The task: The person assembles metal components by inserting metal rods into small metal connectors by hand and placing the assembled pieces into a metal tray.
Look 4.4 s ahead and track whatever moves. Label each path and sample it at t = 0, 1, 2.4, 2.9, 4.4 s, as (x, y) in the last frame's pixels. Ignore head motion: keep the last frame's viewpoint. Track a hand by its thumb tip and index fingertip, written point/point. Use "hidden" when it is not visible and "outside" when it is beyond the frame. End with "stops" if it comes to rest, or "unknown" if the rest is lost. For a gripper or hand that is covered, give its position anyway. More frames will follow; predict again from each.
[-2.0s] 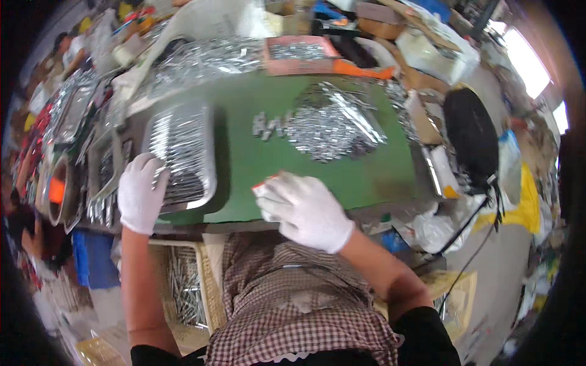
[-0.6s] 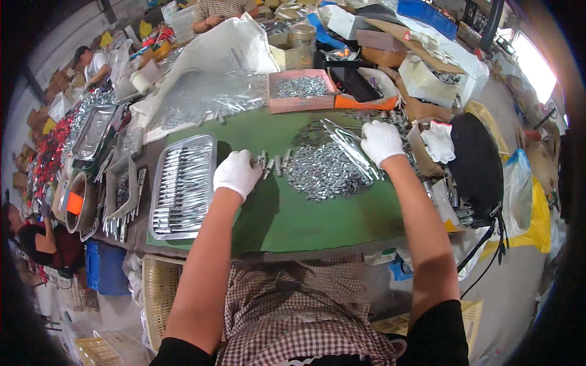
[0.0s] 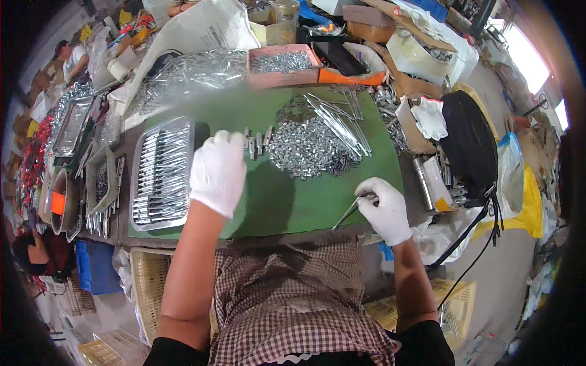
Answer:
cylindrical metal tool: (424, 184) (424, 184) (424, 184) (424, 184) (401, 186)
thin metal rod: (350, 210) (331, 210) (334, 207) (331, 207) (337, 202)
left hand: (238, 156)/(234, 152) (303, 222)/(309, 210) (305, 222)/(311, 207) (305, 221)/(310, 210) (313, 219)/(317, 203)
right hand: (362, 200)/(359, 193) (345, 210)/(343, 206) (345, 169)/(346, 166) (340, 180)/(336, 172) (398, 201)/(411, 173)

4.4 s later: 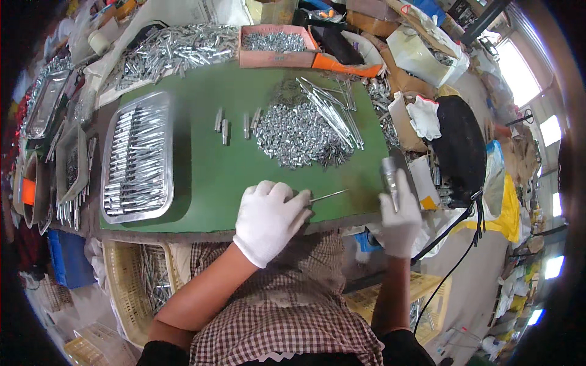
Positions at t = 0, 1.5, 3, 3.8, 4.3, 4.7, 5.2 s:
cylindrical metal tool: (391, 183) (410, 178) stops
short metal connector sleeve: (225, 132) hidden (297, 202) (296, 204) (295, 203) (295, 201) (299, 204)
left hand: (300, 211)/(306, 196) (198, 138)/(203, 131) (283, 210)/(289, 201) (286, 210)/(290, 202) (286, 211)/(290, 202) (285, 209)/(289, 200) (296, 211)/(295, 201)
right hand: (386, 198)/(402, 170) (328, 180)/(330, 175) (320, 198)/(319, 194) (331, 174)/(329, 169) (309, 205)/(307, 198) (304, 204)/(306, 201) (313, 209)/(313, 203)

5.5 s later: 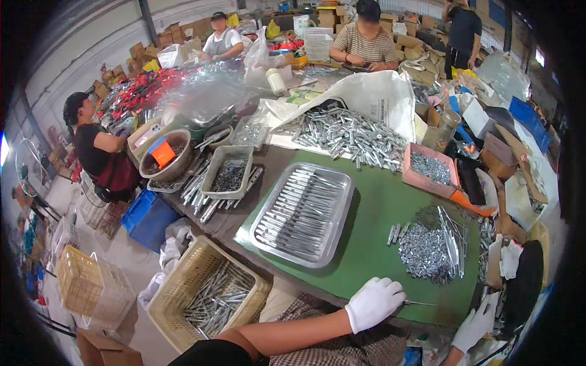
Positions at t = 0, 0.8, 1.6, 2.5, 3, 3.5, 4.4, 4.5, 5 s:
cylindrical metal tool: (483, 300) (407, 317) (477, 307) stops
thin metal rod: (420, 304) (423, 301) (384, 265) (294, 217) hidden hidden hidden hidden hidden
short metal connector sleeve: (405, 302) (403, 298) (364, 265) hidden hidden hidden hidden hidden hidden
short metal connector sleeve: (391, 235) (391, 235) (391, 235) (391, 235) hidden hidden (404, 303) (405, 304) (408, 298)
left hand: (396, 305)/(400, 298) (392, 303)/(398, 297) (356, 269)/(364, 263) (288, 212)/(286, 211) (373, 230)/(371, 230) (384, 221)/(376, 218) (399, 301)/(399, 295) (399, 303)/(399, 297) (393, 302)/(397, 297)
right hand: (474, 315)/(491, 297) (398, 335)/(419, 311) (454, 266)/(458, 265) (460, 269)/(464, 268) (459, 268)/(464, 265) (455, 265)/(460, 263) (423, 313)/(421, 304) (421, 314)/(421, 305) (419, 309)/(420, 304)

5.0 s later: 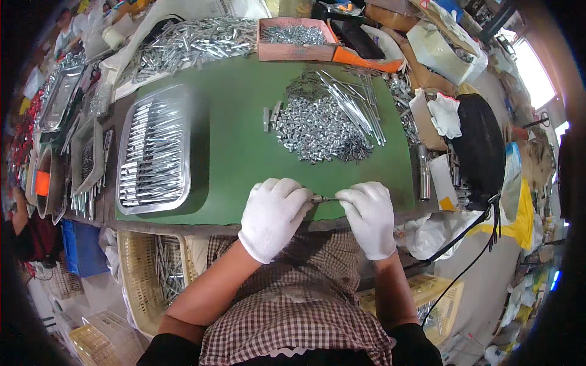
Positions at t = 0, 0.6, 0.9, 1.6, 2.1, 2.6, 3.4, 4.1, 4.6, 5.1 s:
thin metal rod: (331, 199) (330, 199) (335, 198) (315, 199) (322, 199) (324, 196) (325, 198) (340, 196) (339, 199) hidden
left hand: (305, 206)/(307, 198) (305, 209)/(305, 202) (306, 209)/(304, 201) (306, 205)/(305, 195) (317, 203)/(311, 195) (320, 201)/(314, 193) (321, 206)/(315, 196) (310, 209)/(309, 200) (316, 211)/(317, 207) (177, 152)/(177, 147)
right hand: (345, 203)/(342, 196) (345, 193)/(343, 187) (347, 160)/(348, 157) (323, 202)/(323, 196) (328, 203)/(329, 196) (329, 201)/(331, 195) (329, 203)/(330, 197) (418, 185)/(431, 166) (420, 180)/(433, 158) (383, 155)/(384, 142)

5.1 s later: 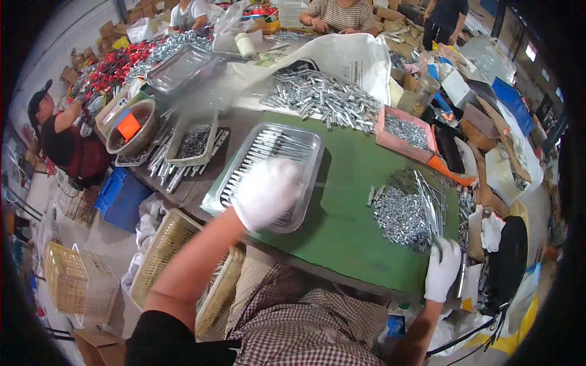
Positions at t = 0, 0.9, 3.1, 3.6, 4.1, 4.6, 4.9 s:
white work glove: hidden hidden (104, 270) (64, 320) hidden hidden hidden
left hand: (293, 186)/(293, 182) (356, 196)/(356, 192) unknown
right hand: (435, 250)/(440, 239) (429, 218)/(430, 219) (393, 312)/(394, 296) unknown

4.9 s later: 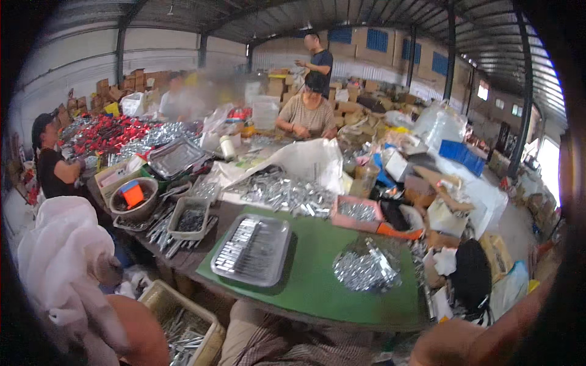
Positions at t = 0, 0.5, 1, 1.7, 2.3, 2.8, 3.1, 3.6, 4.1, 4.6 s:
white work glove: (69, 270) (224, 277) (288, 299) (312, 288) (340, 291) (329, 286) (348, 283) (368, 290) (374, 283) (368, 300)
left hand: (118, 285)/(213, 286) (188, 242)/(229, 239) (266, 243)/(277, 242) (278, 245)/(286, 243) (341, 293)/(337, 286) (343, 306)/(345, 297) (357, 318)/(360, 311) (362, 336)/(367, 328) (353, 314)/(354, 306) (361, 332)/(359, 324)
right hand: (425, 335)/(395, 326) (321, 317)/(313, 301) (300, 320)/(303, 303) (335, 307)/(335, 295) (347, 296)/(348, 286) (343, 294)/(340, 282) (375, 295)/(367, 285) (365, 266)/(356, 263) (376, 269)/(373, 250) (350, 287)/(355, 285)

